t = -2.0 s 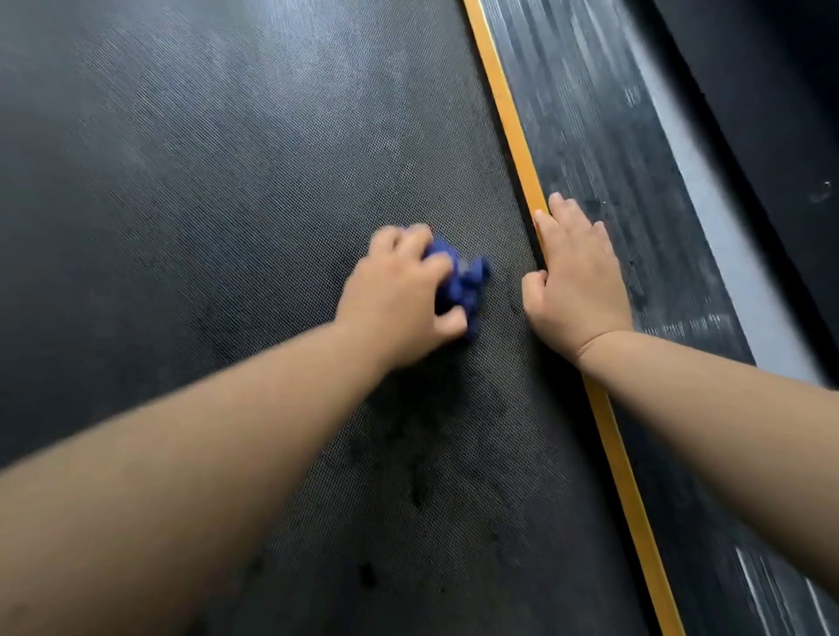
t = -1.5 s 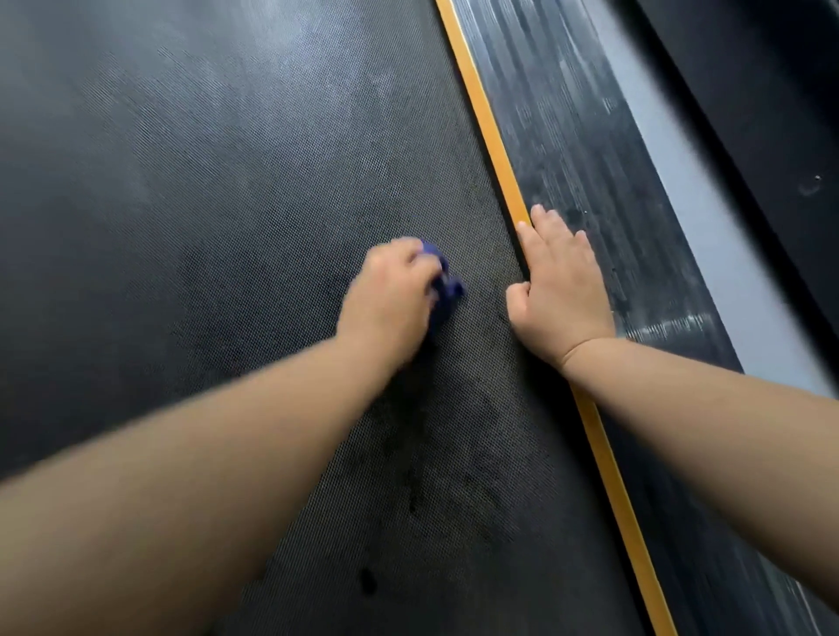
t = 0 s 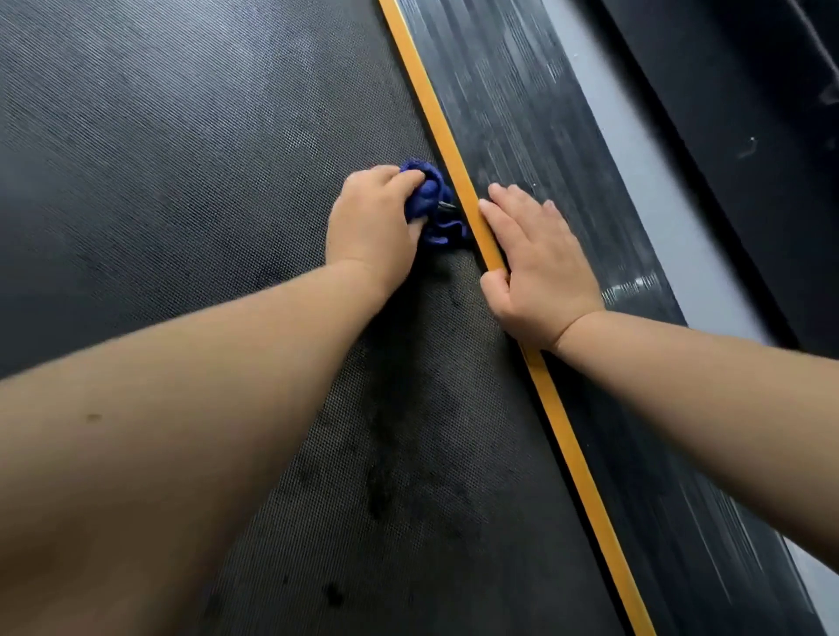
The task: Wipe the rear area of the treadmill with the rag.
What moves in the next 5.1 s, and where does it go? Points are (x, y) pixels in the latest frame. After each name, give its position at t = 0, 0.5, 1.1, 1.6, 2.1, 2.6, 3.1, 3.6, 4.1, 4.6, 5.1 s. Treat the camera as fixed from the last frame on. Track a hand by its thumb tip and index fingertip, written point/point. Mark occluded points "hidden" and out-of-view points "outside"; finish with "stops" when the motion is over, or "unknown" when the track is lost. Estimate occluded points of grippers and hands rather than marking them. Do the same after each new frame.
blue rag: (431, 205) (430, 189) (470, 276) (469, 280) (478, 300) (489, 336) (459, 331) (435, 309) (460, 330) (462, 345) (444, 340)
left hand: (417, 212)/(415, 180) (414, 191)/(423, 163) (450, 294)/(466, 265) (449, 306)/(458, 269) (471, 319)/(483, 288) (477, 372)/(498, 323) (352, 457)/(320, 319) (359, 464)/(328, 322) (303, 467)/(288, 325) (280, 499)/(276, 349) (281, 492)/(237, 369)
right hand: (491, 266)/(485, 197) (498, 265)/(484, 199) (507, 261)/(502, 196) (510, 259)/(502, 199) (507, 260)/(500, 203) (512, 251)/(501, 202) (455, 326)/(455, 258) (448, 302)/(431, 279) (487, 352)/(462, 304) (472, 374)/(469, 331) (458, 364)/(458, 319)

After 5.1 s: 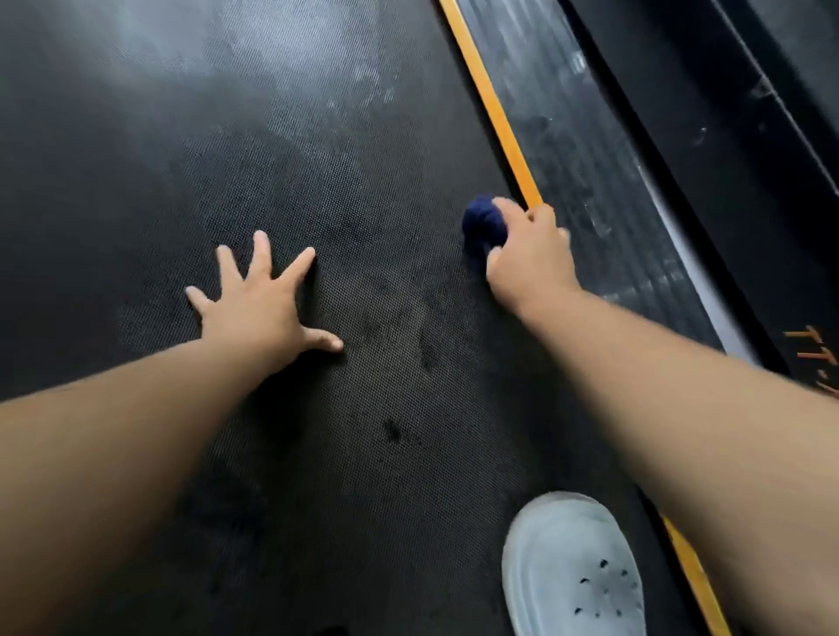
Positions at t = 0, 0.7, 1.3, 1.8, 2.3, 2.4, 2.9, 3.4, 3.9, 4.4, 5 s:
blue rag: (485, 227) (419, 262) (380, 256) (371, 309) (355, 308) (349, 256) (310, 231) (276, 265) (246, 267) (237, 317) (222, 380)
left hand: (347, 347)/(311, 246) (346, 349)/(313, 245) (346, 349)/(310, 244) (344, 339)/(280, 241) (317, 367)/(212, 286) (303, 398)/(193, 319) (273, 418)/(139, 352) (251, 439)/(94, 392) (250, 438)/(91, 390) (223, 432)/(66, 396) (198, 457)/(68, 417)
right hand: (496, 246)/(495, 214) (406, 267)/(413, 260) (373, 269)/(376, 260) (369, 330)/(370, 320) (357, 324)/(354, 316) (345, 256)/(337, 253) (309, 226)/(296, 223) (271, 250)/(263, 225) (245, 260)/(244, 231) (239, 323)/(222, 303) (242, 389)/(210, 373)

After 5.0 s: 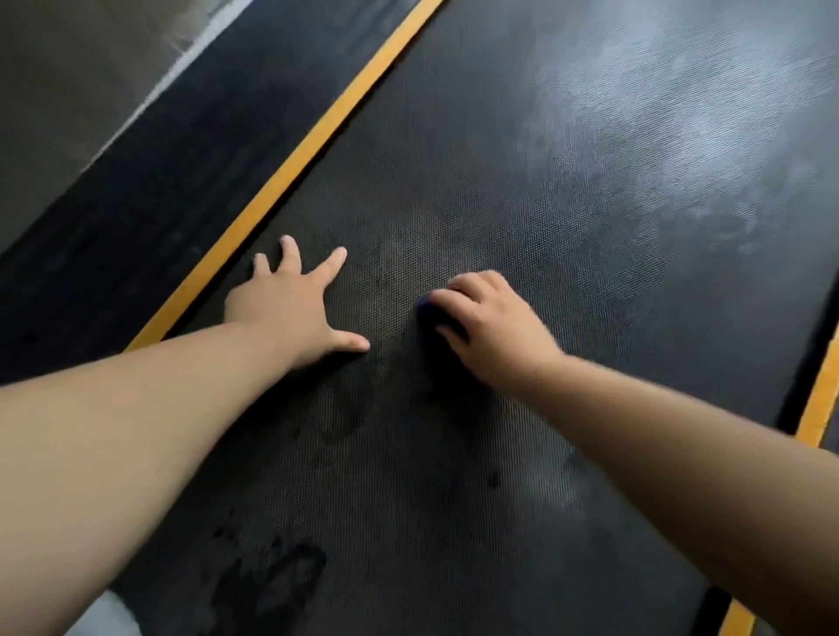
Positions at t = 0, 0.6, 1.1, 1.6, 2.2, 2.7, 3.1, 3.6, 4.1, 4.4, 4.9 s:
blue rag: (437, 315) (451, 238) (449, 215) (430, 211) (366, 245) (330, 254) (318, 232) (317, 193) (313, 185) (297, 208) (299, 247)
left hand: (375, 343)/(343, 241) (369, 345)/(344, 242) (367, 344)/(343, 243) (349, 333)/(308, 236) (332, 316)/(253, 195) (326, 304)/(242, 192) (304, 314)/(241, 195) (303, 319)/(239, 193) (301, 324)/(242, 197) (299, 326)/(242, 197) (273, 341)/(209, 212)
right hand: (438, 332)/(433, 302) (448, 234)/(449, 213) (442, 208)/(448, 185) (430, 201)/(437, 181) (362, 241)/(362, 219) (320, 260)/(315, 233) (310, 229)/(306, 201) (304, 198)/(310, 169) (299, 184)/(309, 159) (288, 209)/(293, 187) (294, 246)/(306, 218)

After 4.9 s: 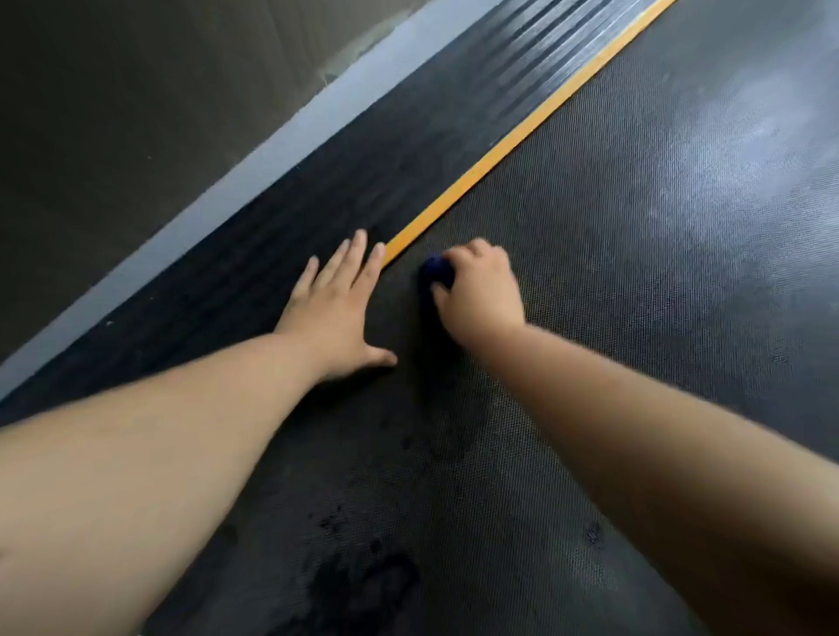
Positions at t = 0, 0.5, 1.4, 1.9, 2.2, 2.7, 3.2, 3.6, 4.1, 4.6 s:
blue rag: (437, 274) (423, 258) (459, 248) (436, 289) (429, 329) (483, 322) (524, 350) (510, 406) (545, 402) (586, 429)
left hand: (403, 356)/(377, 234) (361, 398)/(346, 270) (345, 390)/(341, 268) (358, 395)/(350, 275) (358, 408)/(376, 306) (381, 415)/(398, 327) (414, 427)/(431, 333) (439, 443)/(463, 343) (460, 461)/(483, 358) (491, 491)/(546, 383)
right hand: (435, 273)/(447, 250) (422, 265)/(428, 245) (463, 245)/(483, 224) (443, 287)/(460, 259) (440, 332)/(448, 295) (493, 333)/(504, 302) (531, 350)/(548, 325) (521, 415)/(524, 381) (555, 409)/(562, 374) (595, 437)/(611, 405)

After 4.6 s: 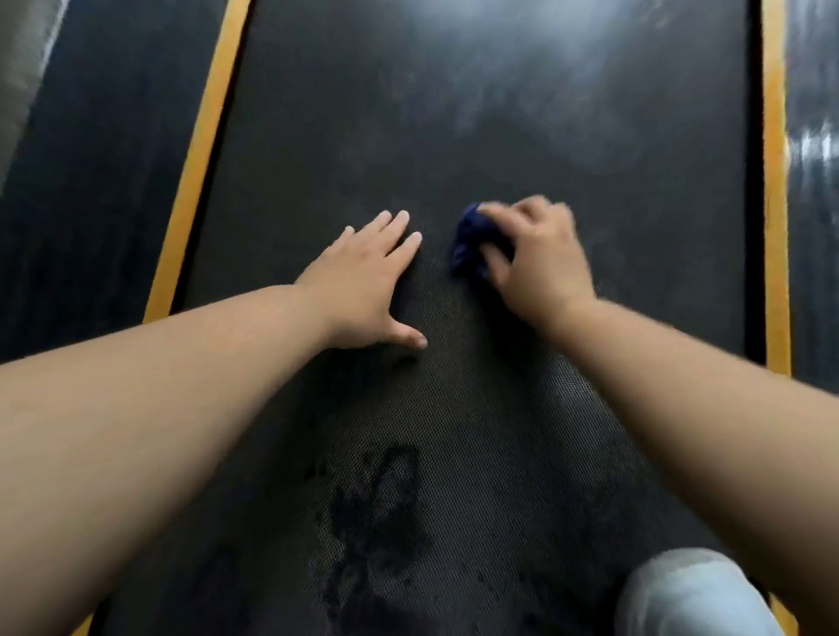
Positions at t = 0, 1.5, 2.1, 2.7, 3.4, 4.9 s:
blue rag: (476, 239) (588, 243) (586, 288) (566, 351) (703, 318) (693, 330)
left hand: (430, 342)/(419, 223) (485, 356)/(482, 232) (507, 354)/(497, 227) (525, 375)/(531, 255) (533, 391)/(553, 270) (532, 389)/(552, 269)
right hand: (486, 240)/(482, 204) (588, 235)/(600, 207) (591, 296)/(598, 263) (567, 367)/(568, 329) (724, 336)/(736, 314) (694, 341)/(707, 325)

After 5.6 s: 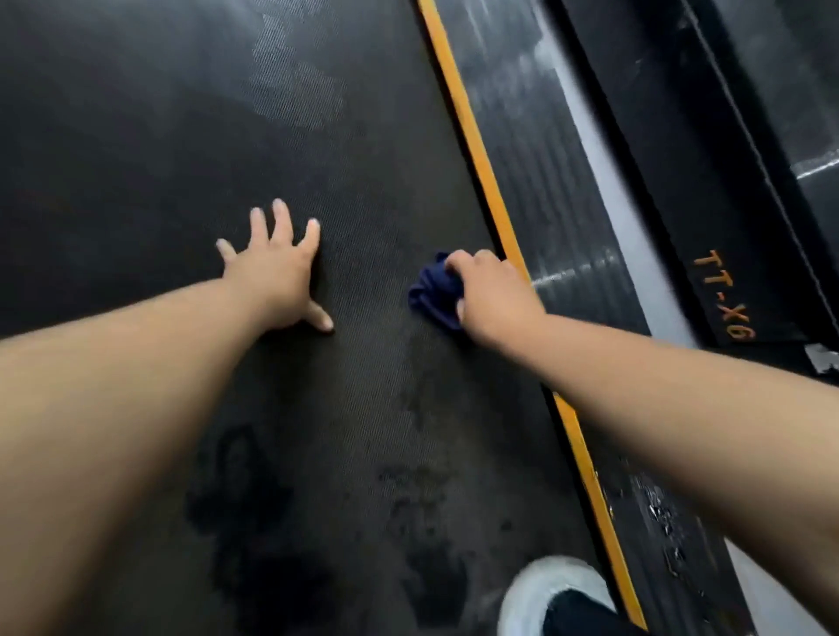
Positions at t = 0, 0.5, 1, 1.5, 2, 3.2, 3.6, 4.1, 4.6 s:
blue rag: (439, 291) (465, 260) (469, 287) (433, 290) (381, 258) (271, 383) (254, 382) (239, 410) (221, 452)
left hand: (334, 331)/(313, 216) (332, 329)/(307, 220) (311, 361)/(283, 262) (287, 373)/(251, 270) (224, 385)/(145, 281) (152, 416)/(122, 297) (154, 413)/(126, 298) (158, 408)/(107, 302) (131, 502)/(35, 452)
right hand: (459, 297)/(450, 267) (491, 273)/(487, 248) (493, 308)/(493, 285) (457, 306)/(457, 275) (411, 269)/(399, 235) (294, 388)/(280, 361) (267, 381)/(256, 360) (250, 399)/(228, 383) (244, 451)/(215, 442)

